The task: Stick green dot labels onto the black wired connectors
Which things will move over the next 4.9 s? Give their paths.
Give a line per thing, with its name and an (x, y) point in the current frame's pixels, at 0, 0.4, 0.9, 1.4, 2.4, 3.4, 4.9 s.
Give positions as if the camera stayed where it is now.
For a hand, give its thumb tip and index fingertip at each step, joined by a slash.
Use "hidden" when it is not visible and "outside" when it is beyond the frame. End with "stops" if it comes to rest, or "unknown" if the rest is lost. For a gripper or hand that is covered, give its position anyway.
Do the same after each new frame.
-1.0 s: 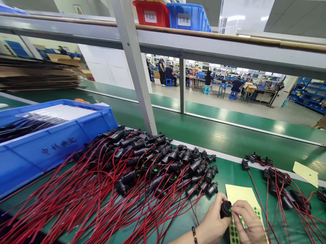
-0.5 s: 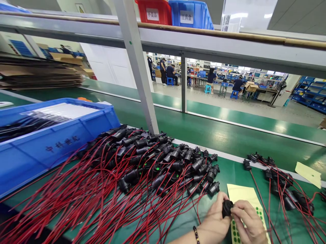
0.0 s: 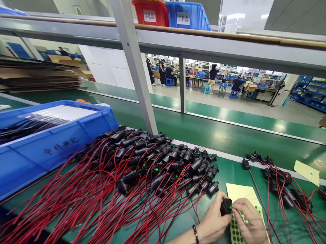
black connector with wires: (226, 207) (209, 177) (213, 175) stops
black connector with wires: (246, 164) (246, 164) (246, 164) (245, 164) (227, 214) (225, 205) (227, 207)
left hand: (230, 218)/(227, 205) (205, 185)/(210, 172) (226, 211)/(234, 200) (243, 239)/(236, 237) (239, 221)/(233, 214) (236, 218)/(229, 204) (230, 217)/(230, 207)
right hand: (235, 211)/(231, 211) (236, 207)/(234, 207) (243, 199)/(240, 199) (244, 168)/(246, 165) unknown

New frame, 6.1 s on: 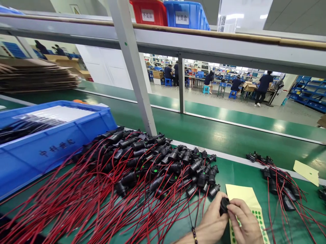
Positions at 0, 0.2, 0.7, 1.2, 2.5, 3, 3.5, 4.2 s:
black connector with wires: (224, 205) (224, 206) (225, 206) (224, 207) (166, 154) hidden hidden hidden
yellow sheet of green dot stickers: (246, 213) (246, 213) (246, 213) (246, 213) (246, 213) (250, 224) (249, 224) (247, 220)
left hand: (228, 215)/(228, 207) (225, 215)/(227, 206) (227, 216)/(229, 207) (226, 219)/(228, 208) (165, 159)/(167, 149) (218, 237)/(225, 221) (215, 231)/(224, 231) (217, 239)/(225, 237)

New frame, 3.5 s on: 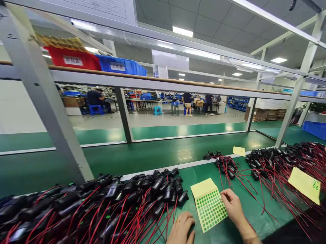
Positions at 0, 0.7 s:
right hand: (221, 194)/(220, 198) (226, 212)/(225, 217)

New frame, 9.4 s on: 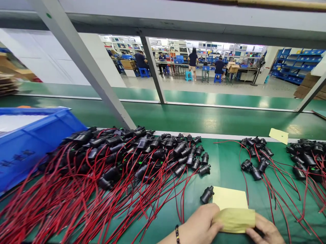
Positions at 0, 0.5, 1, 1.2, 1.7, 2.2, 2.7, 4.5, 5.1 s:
right hand: (245, 231)/(239, 222) (245, 229)/(243, 234) (244, 220)/(246, 230) (244, 221)/(243, 226) (245, 223)/(244, 227) unknown

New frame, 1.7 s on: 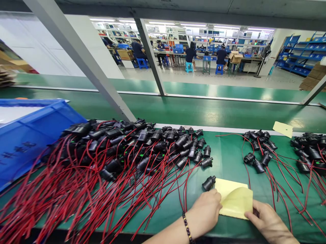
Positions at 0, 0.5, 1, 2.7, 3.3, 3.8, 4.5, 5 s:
yellow sheet of green dot stickers: (233, 199) (233, 201) (232, 199) (235, 197) (234, 197) (235, 197) (233, 196) (242, 179)
left hand: (219, 207)/(220, 208) (219, 209)/(220, 212) (220, 214)/(216, 211) (216, 202)/(218, 198) outside/(240, 207) (229, 242)/(233, 205) (214, 224)/(216, 194) (207, 190)/(207, 169)

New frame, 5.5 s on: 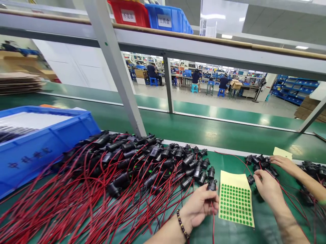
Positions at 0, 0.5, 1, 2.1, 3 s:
black connector with wires: (212, 186) (215, 200) stops
left hand: (218, 196)/(216, 191) (217, 210)/(219, 199) (216, 209)/(219, 199) (221, 206)/(220, 197) (217, 208)/(218, 197)
right hand: (252, 177)/(251, 178) (225, 184)/(222, 188) (224, 187)/(223, 192) (220, 199)/(220, 205) (221, 201)/(221, 201)

